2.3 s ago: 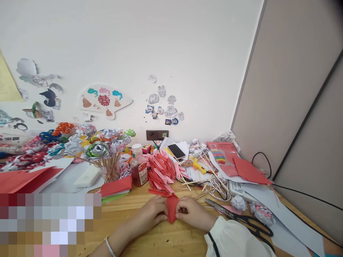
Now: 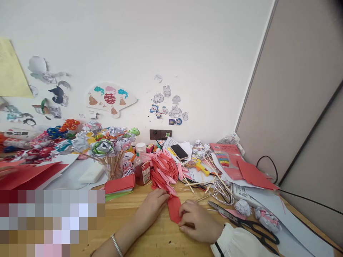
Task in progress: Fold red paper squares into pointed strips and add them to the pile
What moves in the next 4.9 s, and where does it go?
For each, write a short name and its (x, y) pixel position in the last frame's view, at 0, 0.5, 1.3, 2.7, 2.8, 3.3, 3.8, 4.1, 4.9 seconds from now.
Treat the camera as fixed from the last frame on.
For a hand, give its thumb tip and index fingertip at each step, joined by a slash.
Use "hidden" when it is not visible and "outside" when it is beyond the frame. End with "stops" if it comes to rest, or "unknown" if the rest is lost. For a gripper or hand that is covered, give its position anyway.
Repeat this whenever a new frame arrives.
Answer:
red paper folded into a pointed strip: (174, 208) (175, 206) (175, 202) (176, 199) (176, 200) (176, 201) (175, 201) (178, 210) (176, 209)
left hand: (168, 201)/(172, 198) (168, 199)/(171, 196) (168, 205)/(166, 207) (167, 201)/(166, 204) (167, 202)/(166, 204) (166, 202)/(164, 202) (164, 204)/(167, 197) (173, 232)/(174, 221) (164, 209)/(171, 202)
right hand: (181, 229)/(180, 229) (177, 223)/(180, 215) (186, 204)/(185, 207) (181, 206)/(172, 205) (179, 208)/(170, 208) (195, 211)/(184, 212) (193, 208)/(182, 208) (190, 205)/(180, 201) (187, 216)/(183, 209)

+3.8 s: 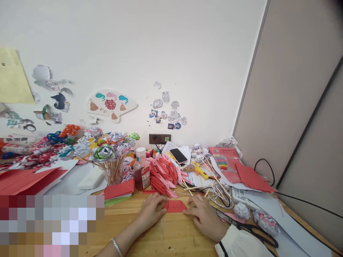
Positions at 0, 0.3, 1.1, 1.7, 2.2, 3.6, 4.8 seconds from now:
red paper folded into a pointed strip: (175, 206) (178, 215) (176, 214) (178, 212) stops
left hand: (164, 209)/(167, 202) (173, 238)/(174, 226) (164, 214)/(171, 208) (167, 214)/(169, 215) (168, 213)/(169, 216) (169, 212)/(168, 215) (166, 212)/(168, 216)
right hand: (193, 213)/(182, 213) (190, 209)/(180, 206) (186, 221)/(183, 214) (188, 213)/(187, 216) (186, 212)/(186, 214) (189, 212)/(187, 216) (185, 216)/(178, 218)

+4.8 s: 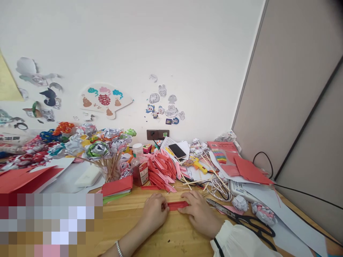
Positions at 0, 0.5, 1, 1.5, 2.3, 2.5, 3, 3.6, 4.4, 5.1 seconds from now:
red paper folded into a pointed strip: (177, 206) (179, 204) (177, 203) (176, 202) (178, 203) (179, 203) (182, 204) (179, 203) (179, 178) hidden
left hand: (165, 207)/(167, 210) (168, 206)/(174, 202) (173, 208)/(174, 208) (169, 200)/(168, 207) (175, 212)/(176, 204) (181, 227)/(180, 203) (177, 227)/(177, 201) (161, 218)/(165, 200) (121, 187)/(124, 185) (122, 190)/(123, 191)
right hand: (184, 210)/(177, 212) (189, 209)/(184, 211) (181, 207)/(183, 208) (181, 203)/(182, 206) (182, 199)/(180, 199) (178, 208)/(177, 204) (194, 211)/(186, 204) (191, 209)/(183, 206) (181, 181)/(178, 179) (186, 186)/(182, 182)

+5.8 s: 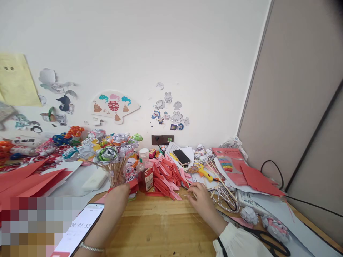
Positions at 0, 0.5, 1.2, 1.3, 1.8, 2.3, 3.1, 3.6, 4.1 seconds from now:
red paper sheet with folded corners: (132, 186) (132, 185) (160, 200) (166, 203) (178, 217) (177, 213) (177, 212) (178, 212) (180, 213)
left hand: (123, 191)/(127, 194) (127, 179)/(124, 184) (154, 204)/(157, 209) (160, 208)/(163, 212) (172, 219)/(173, 227) (181, 234)/(180, 222) (181, 237)/(179, 215) stops
right hand: (190, 195)/(186, 193) (191, 194)/(187, 194) (189, 196)/(185, 194) (183, 204)/(179, 197) (186, 223)/(183, 223) (186, 212)/(184, 216) (183, 212)/(183, 211) (185, 210)/(183, 211) (187, 214)/(185, 210)

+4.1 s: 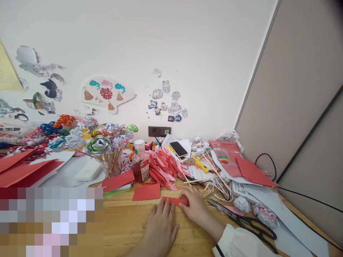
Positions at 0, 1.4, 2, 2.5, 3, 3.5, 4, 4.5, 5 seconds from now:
red paper sheet with folded corners: (175, 202) (175, 198) (178, 207) (174, 210) (173, 201) stops
left hand: (175, 224)/(174, 205) (162, 202)/(171, 192) (174, 209)/(176, 205) (171, 204)/(171, 213) (175, 214)/(174, 218) (175, 214)/(174, 216) (175, 216)/(174, 218) (173, 211)/(173, 213) (174, 210)/(172, 213)
right hand: (182, 203)/(180, 200) (182, 208)/(181, 201) (177, 214)/(177, 205) (181, 207)/(175, 212) (177, 212)/(178, 215) (176, 214)/(178, 211) (178, 212)/(179, 212) (178, 208)/(178, 209) (179, 208)/(177, 210)

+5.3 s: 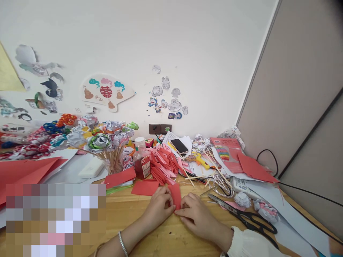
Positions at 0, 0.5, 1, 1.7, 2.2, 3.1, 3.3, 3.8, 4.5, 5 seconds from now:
red paper sheet with folded corners: (176, 196) (176, 198) (175, 197) (179, 204) (182, 208) (177, 201) stops
left hand: (174, 206)/(173, 208) (173, 207)/(171, 206) (170, 203)/(169, 202) (171, 225)/(179, 211) (176, 216)/(182, 215) (174, 207)/(175, 212) (175, 212)/(175, 219) (176, 210)/(175, 211) (176, 213)/(174, 215) (177, 208)/(176, 211)
right hand: (181, 216)/(174, 215) (185, 206)/(183, 209) (180, 222)/(175, 219) (192, 201)/(189, 196) (188, 203)/(184, 202) (182, 211)/(180, 211) (182, 214)/(181, 213) (180, 213)/(181, 210) stops

